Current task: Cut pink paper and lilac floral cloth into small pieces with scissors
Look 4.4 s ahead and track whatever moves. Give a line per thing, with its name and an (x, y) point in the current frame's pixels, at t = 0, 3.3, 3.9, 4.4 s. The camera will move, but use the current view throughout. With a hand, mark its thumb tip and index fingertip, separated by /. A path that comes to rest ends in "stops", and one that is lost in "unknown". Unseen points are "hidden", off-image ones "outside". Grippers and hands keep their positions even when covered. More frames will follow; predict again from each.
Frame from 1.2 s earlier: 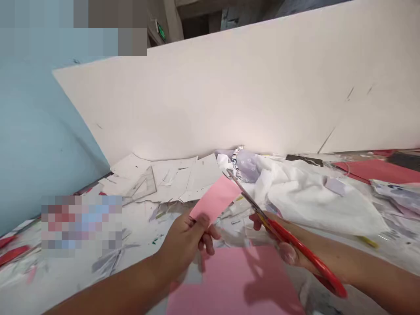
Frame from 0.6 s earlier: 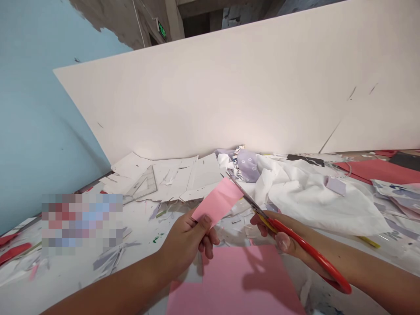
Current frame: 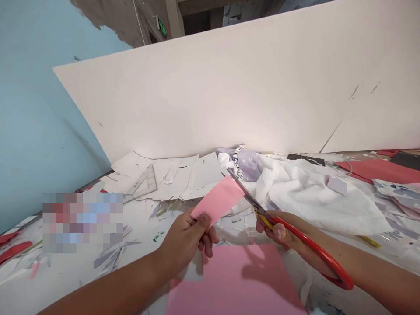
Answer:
small pink paper rectangle: (218, 201) (224, 208) stops
left hand: (211, 210)/(214, 231) (217, 221)/(224, 232) (217, 221)/(225, 234) (218, 222)/(221, 247)

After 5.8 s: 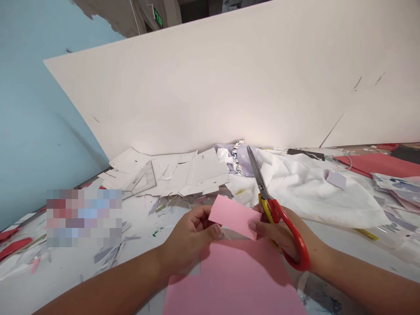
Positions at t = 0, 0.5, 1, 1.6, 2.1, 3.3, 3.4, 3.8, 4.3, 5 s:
red and yellow scissors: (270, 205) (262, 213) (266, 210) (267, 206) (275, 205) (271, 206) (271, 206) (270, 207) (273, 208) hidden
small pink paper rectangle: (234, 217) (223, 220) (213, 215) (209, 192) (225, 155) (234, 155) (233, 155) (232, 155) (235, 156) (231, 149)
left hand: (223, 224)/(223, 216) (223, 229)/(219, 250) (224, 228)/(224, 252) (214, 211)/(214, 214) (235, 172)/(233, 178) (240, 175)/(238, 180) (240, 175)/(238, 180) (238, 174)/(237, 179) (238, 177)/(237, 182) (235, 171)/(234, 177)
right hand: (251, 223)/(260, 231) (243, 228)/(249, 234) (257, 208)/(247, 222) (261, 217)/(255, 225) (277, 212)/(258, 222) (280, 218)/(254, 218) (278, 217)/(255, 217) (277, 219)/(252, 217) (289, 236)/(255, 218) unknown

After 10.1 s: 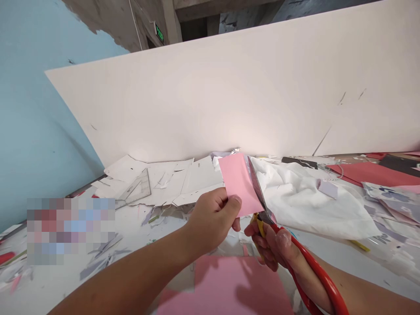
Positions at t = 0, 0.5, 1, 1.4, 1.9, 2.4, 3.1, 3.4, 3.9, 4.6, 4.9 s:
red and yellow scissors: (272, 224) (273, 224) (273, 224) (273, 224) (272, 222) (271, 220) (273, 221) (273, 221) (272, 221) (281, 214) (274, 221)
small pink paper rectangle: (240, 186) (243, 187) (243, 188) (242, 188) (242, 189) (239, 189) (246, 195) (246, 196) (246, 196) (249, 204) (246, 210)
left hand: (237, 198)/(233, 217) (238, 200)/(234, 219) (239, 202)/(234, 221) (239, 201)/(236, 219) (239, 200)/(235, 218) (238, 201)/(236, 217) (240, 208)/(236, 225) (242, 208)/(238, 224) (242, 210)/(239, 224) (245, 211)/(244, 228) (242, 212)/(242, 225)

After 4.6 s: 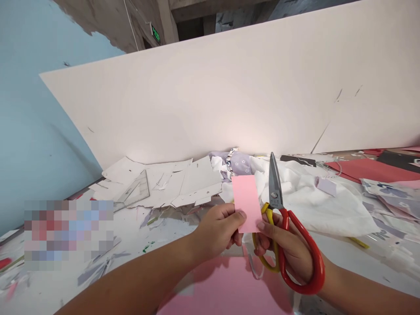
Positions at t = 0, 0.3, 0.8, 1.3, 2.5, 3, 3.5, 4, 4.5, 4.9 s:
red and yellow scissors: (279, 214) (273, 220) (274, 215) (272, 213) (276, 214) (283, 215) (278, 217) (270, 223) stops
small pink paper rectangle: (247, 204) (244, 210) (232, 196) (243, 209) (240, 216) (246, 211) (239, 228) (242, 270) stops
large pink paper sheet: (228, 288) (228, 288) (228, 288) (228, 288) outside outside (196, 177) stops
left hand: (244, 211)/(243, 228) (240, 212)/(241, 225) (230, 197)/(231, 215) (243, 215)/(244, 228) outside/(222, 285) (192, 290)/(194, 284) (186, 178)/(182, 176) (228, 221)/(230, 225) (232, 218)/(225, 215) (236, 210)/(230, 212)
right hand: (256, 219)/(267, 239) (252, 228)/(264, 256) (254, 215)/(260, 235) (251, 223)/(263, 240) (253, 217)/(263, 228) (260, 214)/(272, 229) (256, 223)/(269, 244) (260, 246)/(266, 257) stops

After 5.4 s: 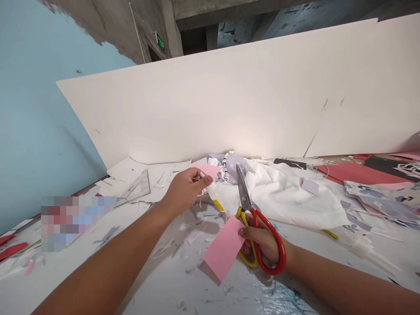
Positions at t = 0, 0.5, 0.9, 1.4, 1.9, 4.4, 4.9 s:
red and yellow scissors: (249, 212) (248, 213) (247, 212) (247, 211) (247, 211) (309, 189) (296, 216)
small pink paper rectangle: (224, 249) (222, 248) (218, 250) (219, 248) (219, 248) (210, 231) (210, 231)
small glue bottle: (213, 194) (157, 203) (140, 206) (137, 202) stops
left hand: (212, 178)/(207, 183) (162, 191)/(157, 194) (143, 195)/(138, 197) (140, 191)/(136, 193) (143, 189)/(142, 182) unknown
right hand: (240, 231)/(246, 239) (238, 231)/(246, 238) (237, 231)/(245, 239) (237, 230)/(244, 239) (235, 229)/(246, 241) (280, 178)/(292, 210) (268, 214)/(268, 240)

